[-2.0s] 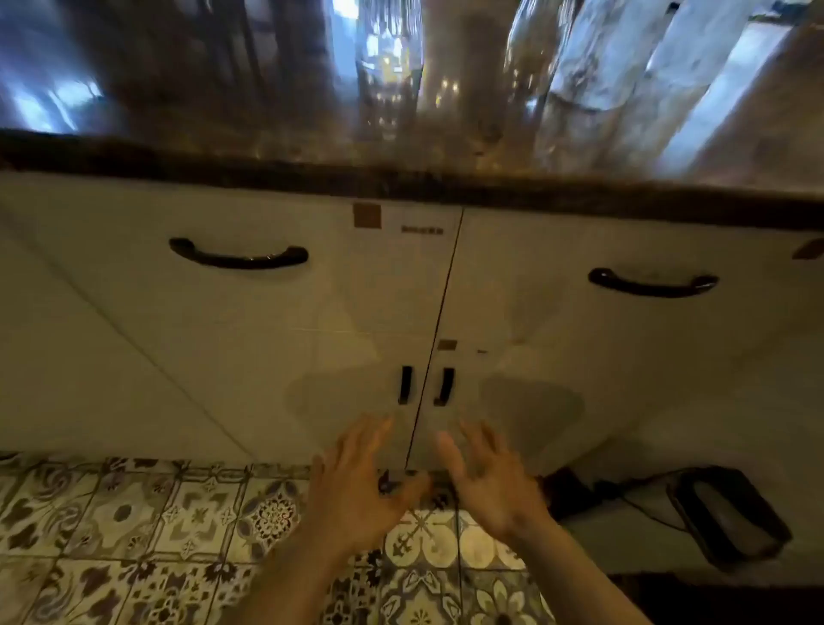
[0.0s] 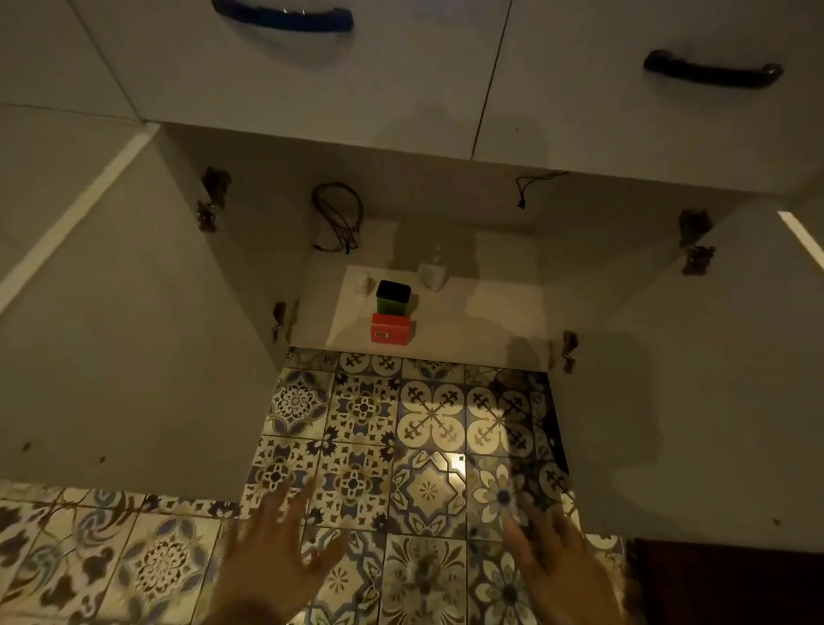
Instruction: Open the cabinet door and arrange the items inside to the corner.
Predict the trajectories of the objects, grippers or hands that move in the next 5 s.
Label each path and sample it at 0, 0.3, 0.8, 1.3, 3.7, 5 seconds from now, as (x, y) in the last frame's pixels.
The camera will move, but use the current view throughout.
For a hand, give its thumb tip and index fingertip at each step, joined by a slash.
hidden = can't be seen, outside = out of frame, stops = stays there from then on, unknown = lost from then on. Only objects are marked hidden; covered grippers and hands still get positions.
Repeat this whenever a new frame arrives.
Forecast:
small red box: (391, 329) (391, 329) (391, 329) (391, 329) (334, 262) (324, 257)
white pump bottle: (434, 272) (434, 272) (434, 272) (434, 272) (434, 272) (327, 300)
left hand: (345, 512)/(308, 460) (428, 396)/(396, 325) (420, 356)/(389, 283) (409, 348)/(383, 305) (341, 249)/(333, 231) (298, 334)/(303, 322)
right hand: (500, 528)/(487, 512) (437, 368)/(468, 324) (423, 329)/(457, 292) (421, 320)/(438, 298) (343, 273)/(350, 256) (321, 305)/(326, 287)

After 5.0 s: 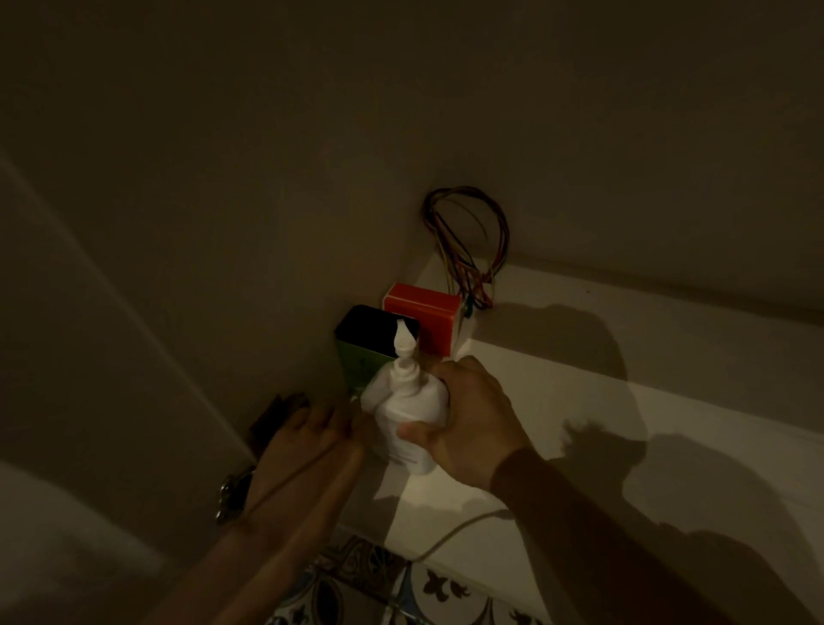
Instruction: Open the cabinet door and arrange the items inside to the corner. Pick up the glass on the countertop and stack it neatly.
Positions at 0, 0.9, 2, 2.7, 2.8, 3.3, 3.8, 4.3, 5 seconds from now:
white pump bottle: (411, 412) (357, 383) (358, 388) (358, 388) (358, 388) (358, 388) hidden hidden hidden
left hand: (315, 495)/(334, 466) (345, 493)/(355, 442) (717, 509)/(632, 384) outside/(761, 444) outside unknown
right hand: (393, 427)/(415, 378) (428, 399)/(443, 389) (746, 482)/(768, 424) outside outside unknown

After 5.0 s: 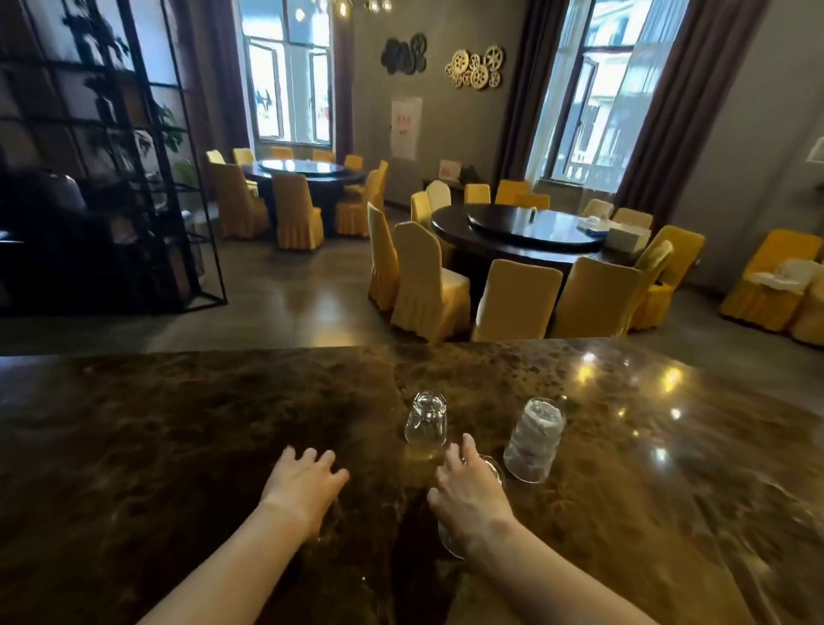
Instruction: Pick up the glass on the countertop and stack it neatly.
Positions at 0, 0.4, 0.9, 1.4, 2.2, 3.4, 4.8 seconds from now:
short clear glass: (330, 459) (341, 444) (391, 466) (415, 462) (415, 462) (415, 462) (402, 481)
small clear glass: (426, 420) (426, 420) (426, 420) (435, 413) (462, 391) (374, 417) (374, 417)
tall textured glass: (469, 509) (454, 454) (495, 480) (492, 472) stops
tall textured glass: (534, 439) (534, 439) (534, 439) (530, 444) (575, 446) (571, 422) (571, 422)
left hand: (314, 519)/(350, 460) (369, 468)/(338, 426) (423, 501)/(381, 446) (455, 409)/(449, 359) (485, 403)/(462, 359) (451, 442)/(425, 387) (442, 499)/(423, 420)
right hand: (445, 516)/(437, 477) (464, 488)/(466, 433) (480, 502)/(488, 462) (542, 451)/(514, 388) (552, 459)/(572, 424) (528, 360)/(537, 322) (403, 399)/(393, 350)

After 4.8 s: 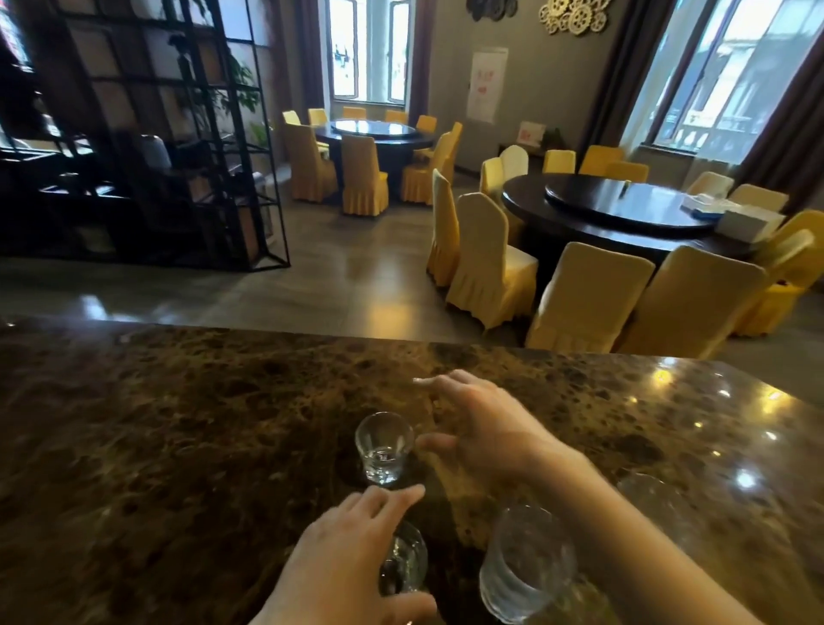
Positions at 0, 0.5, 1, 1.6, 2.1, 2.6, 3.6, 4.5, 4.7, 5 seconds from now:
short clear glass: (397, 561) (391, 568) (391, 568) (391, 568) (391, 568) (391, 568) (370, 580) outside outside outside
small clear glass: (384, 447) (384, 447) (384, 447) (384, 447) (384, 447) (384, 447) (387, 452) outside outside outside
tall textured glass: (525, 563) (534, 556) (508, 544) (501, 524) (502, 522) (490, 534) stops
tall textured glass: (648, 518) (643, 533) (496, 437) (466, 428) (466, 428) (466, 437) stops
left hand: (445, 602)/(437, 477) (574, 594)/(569, 486) (534, 576)/(530, 480) (523, 549)/(521, 458) (526, 552)/(522, 459) (466, 533)/(424, 430) (398, 480)/(423, 401) outside outside outside
right hand: (415, 442)/(412, 372) (644, 558)/(613, 464) (495, 450)/(479, 383) (465, 445)/(447, 384) (462, 443)/(451, 381) (534, 438)/(543, 415) (348, 623)/(350, 505) outside outside outside

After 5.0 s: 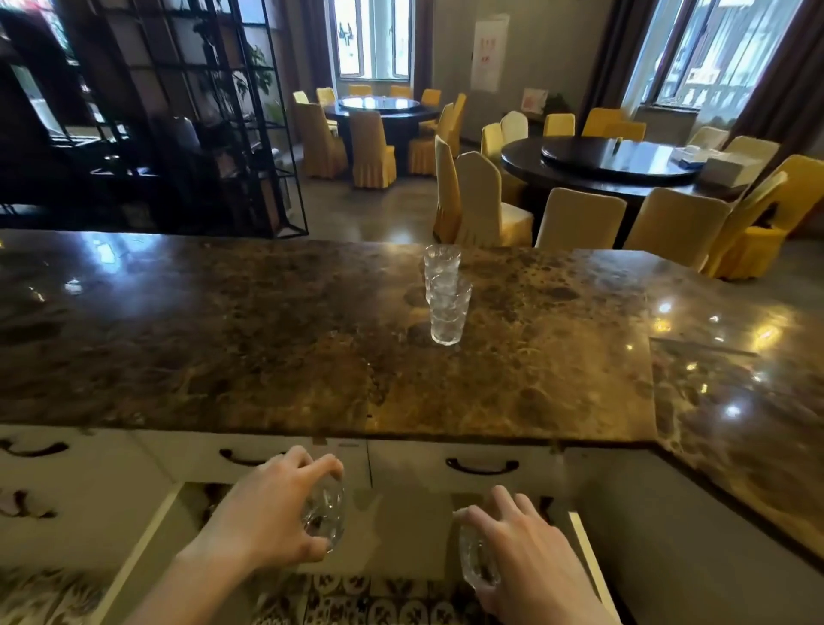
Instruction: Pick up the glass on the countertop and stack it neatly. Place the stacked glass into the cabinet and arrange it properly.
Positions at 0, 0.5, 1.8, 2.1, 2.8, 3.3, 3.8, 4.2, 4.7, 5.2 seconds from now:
short clear glass: (479, 554) (402, 583) hidden hidden (368, 529) stops
small clear glass: (322, 513) (295, 547) (373, 495) stops
left hand: (340, 548)/(351, 476) (305, 579)/(315, 507) (376, 505)/(375, 480) (380, 506)/(378, 481) (366, 516)/(356, 494) (360, 561)/(348, 532) (366, 597)/(346, 529) (374, 426)/(342, 348) (374, 311)/(349, 253) (411, 270)/(411, 224)
right hand: (477, 580)/(453, 510) (407, 606)/(392, 552) unknown

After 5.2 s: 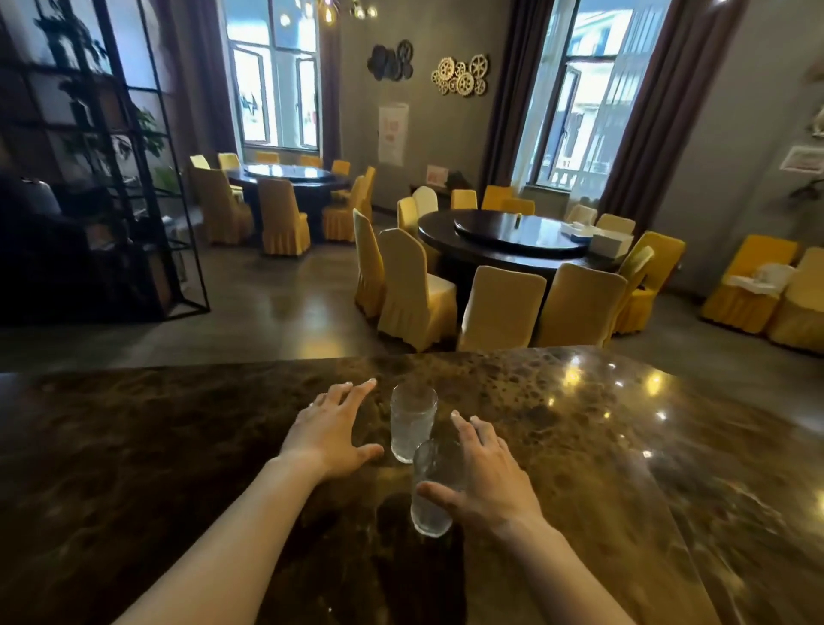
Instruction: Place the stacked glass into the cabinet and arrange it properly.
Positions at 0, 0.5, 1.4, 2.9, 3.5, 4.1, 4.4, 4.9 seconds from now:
tall textured glass: (434, 490) (437, 490) outside outside outside outside outside outside
tall textured glass: (412, 420) (418, 425) outside outside outside outside outside outside
left hand: (382, 447)/(374, 376) (416, 439)/(445, 389) outside outside outside outside outside outside
right hand: (417, 486)/(456, 408) (424, 492)/(421, 423) outside outside outside outside outside outside

